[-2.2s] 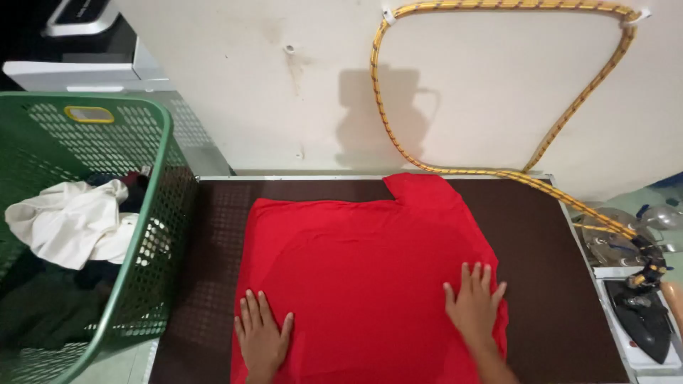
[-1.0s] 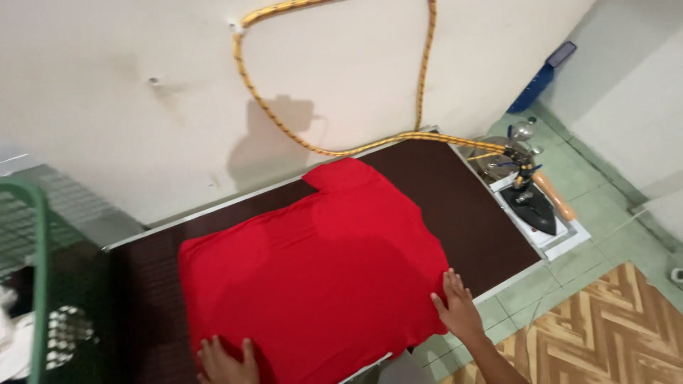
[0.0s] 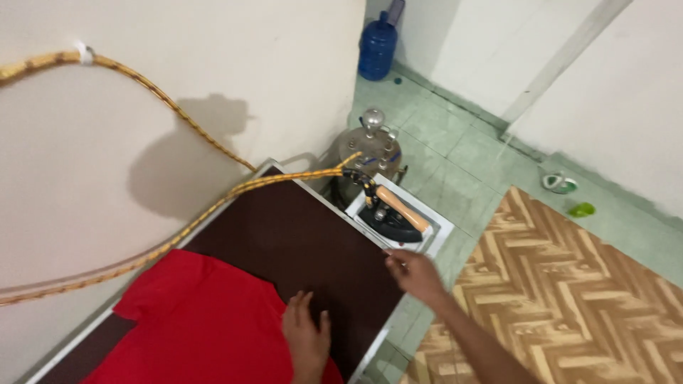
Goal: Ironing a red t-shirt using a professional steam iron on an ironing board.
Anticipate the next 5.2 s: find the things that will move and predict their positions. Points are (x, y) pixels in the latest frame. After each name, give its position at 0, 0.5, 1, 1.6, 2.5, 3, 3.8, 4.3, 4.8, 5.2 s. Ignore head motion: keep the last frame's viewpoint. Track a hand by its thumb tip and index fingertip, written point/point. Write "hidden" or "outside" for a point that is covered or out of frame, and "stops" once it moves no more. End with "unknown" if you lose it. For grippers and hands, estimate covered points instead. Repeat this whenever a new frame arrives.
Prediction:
black steam iron with wooden handle: (392, 220) (384, 237) (382, 238) (355, 251) (241, 353) (184, 379) outside outside outside outside
left hand: (322, 315)/(309, 295) (330, 316)/(307, 290) (329, 317)/(306, 294) (323, 336)/(294, 314) outside outside outside outside outside outside
right hand: (388, 260)/(385, 251) (397, 229)/(379, 230) (392, 226)/(387, 227) (362, 229)/(360, 228) (224, 369)/(235, 344) outside/(169, 370) outside outside outside outside

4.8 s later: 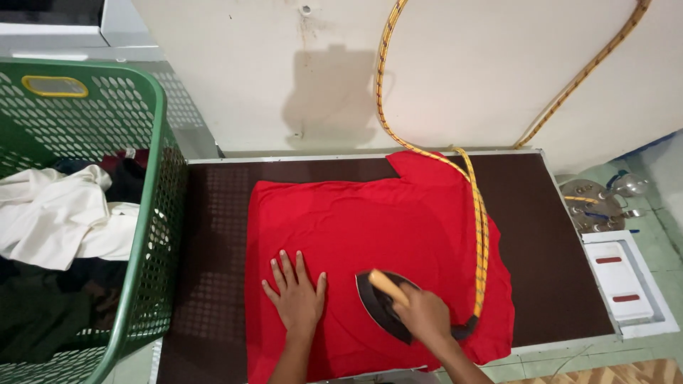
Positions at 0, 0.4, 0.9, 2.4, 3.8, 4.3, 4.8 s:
black steam iron with wooden handle: (391, 304) (383, 308) (361, 320) (349, 349) (299, 355) (307, 317) (317, 337)
left hand: (324, 276)/(296, 254) (319, 280)/(295, 254) (312, 284)/(290, 260) (266, 301)/(253, 279) (247, 310)/(246, 289) stops
right hand: (399, 306)/(406, 299) (392, 313)/(391, 310) (364, 327)/(368, 318) (368, 366)/(363, 358) (306, 365)/(304, 355) (312, 319)/(318, 312) (323, 342)/(327, 335)

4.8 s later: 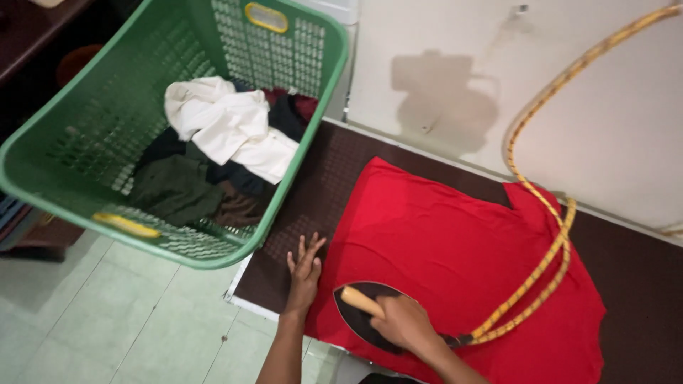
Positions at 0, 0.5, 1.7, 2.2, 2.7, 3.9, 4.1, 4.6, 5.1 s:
black steam iron with wooden handle: (375, 315) (361, 307) (381, 286) (368, 256) (380, 283) (360, 244) (364, 251) (371, 267) (367, 259)
left hand: (322, 257)/(327, 241) (317, 257)/(321, 240) (327, 270)/(323, 244) (322, 270)/(330, 247) (327, 270)/(331, 248) (330, 265)/(330, 245) (331, 264)/(330, 245) (332, 270)/(329, 247) (332, 270)/(328, 246)
right hand: (379, 322)/(384, 318) (361, 312)/(366, 301) (388, 284)/(383, 254) (370, 246)/(371, 220) (381, 275)/(380, 248) (359, 232)/(355, 206) (366, 239)/(362, 211) (373, 259)/(369, 231) (366, 249)/(360, 220)

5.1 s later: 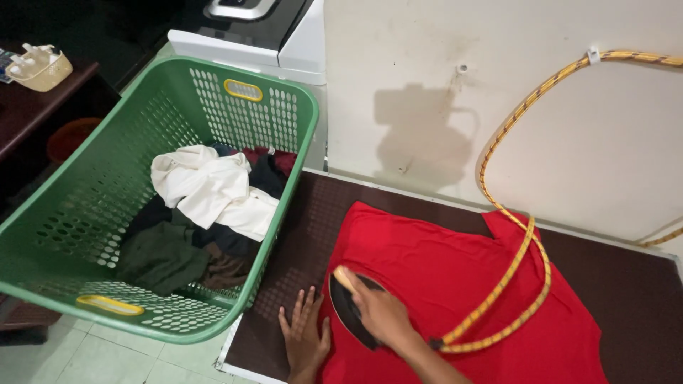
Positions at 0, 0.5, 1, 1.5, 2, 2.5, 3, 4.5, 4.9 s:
black steam iron with wooden handle: (360, 306) (355, 316) (364, 342) (350, 374) (422, 374) (447, 364) outside outside (466, 378)
left hand: (327, 320)/(321, 296) (326, 322)/(315, 294) (317, 314)/(316, 290) (322, 320)/(328, 298) (332, 325)/(332, 301) (333, 327)/(331, 303) (343, 331)/(346, 309) (348, 336)/(333, 305) (396, 336)/(370, 307)
right hand: (357, 296)/(348, 266) (350, 306)/(344, 278) (361, 335)/(344, 307) (343, 382)/(319, 357) (431, 382)/(425, 371) (447, 362)/(437, 334) outside/(365, 375) (463, 383)/(462, 356) (454, 381)/(446, 352)

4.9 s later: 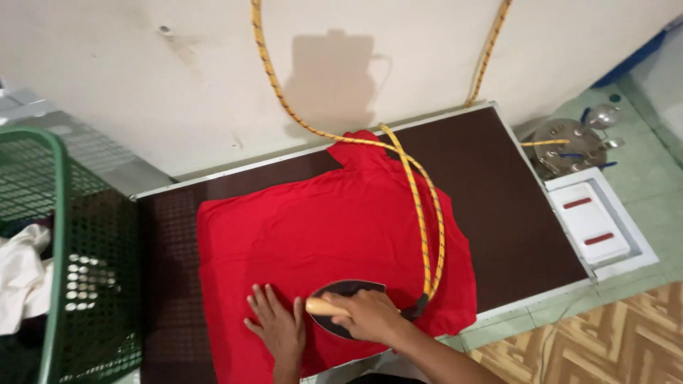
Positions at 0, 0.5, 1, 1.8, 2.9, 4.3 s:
black steam iron with wooden handle: (349, 308) (439, 270) (442, 289) (420, 295) (463, 266) (321, 344)
left hand: (300, 299)/(267, 288) (304, 295)/(269, 286) (309, 300)/(271, 287) (307, 301)/(271, 289) (361, 286)/(334, 261) (260, 328)/(237, 310)
right hand: (337, 318)/(326, 296) (440, 264)/(440, 245) (444, 301)/(436, 278) (418, 303)/(411, 285) (462, 271)/(459, 248) (318, 364)/(310, 335)

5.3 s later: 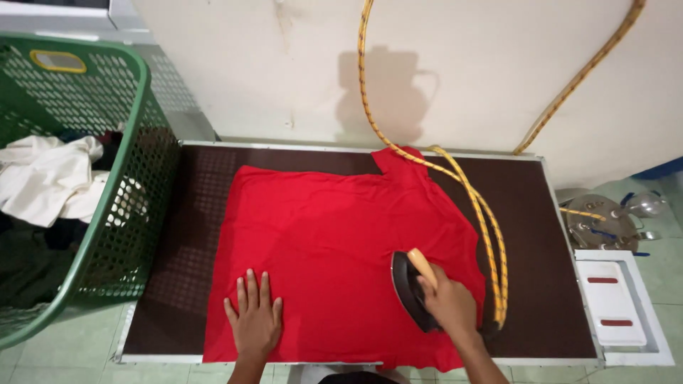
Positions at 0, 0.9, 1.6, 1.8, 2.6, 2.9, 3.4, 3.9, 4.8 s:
black steam iron with wooden handle: (418, 289) (387, 276) (383, 287) (378, 276) (362, 275) (374, 296) (472, 291) (462, 309) (436, 310)
left hand: (279, 299)/(262, 275) (322, 296)/(304, 267) (324, 296)/(305, 268) (323, 296)/(304, 267) (329, 295)/(301, 262) (351, 283)/(330, 253) (356, 287)/(341, 255) stops
right hand: (423, 280)/(430, 266) (388, 265)/(395, 249) (383, 277)/(393, 260) (376, 266)/(385, 254) (364, 266)/(374, 257) (376, 291)/(386, 276) (482, 281)/(492, 288) (463, 312)/(467, 291) (440, 306)/(451, 296)

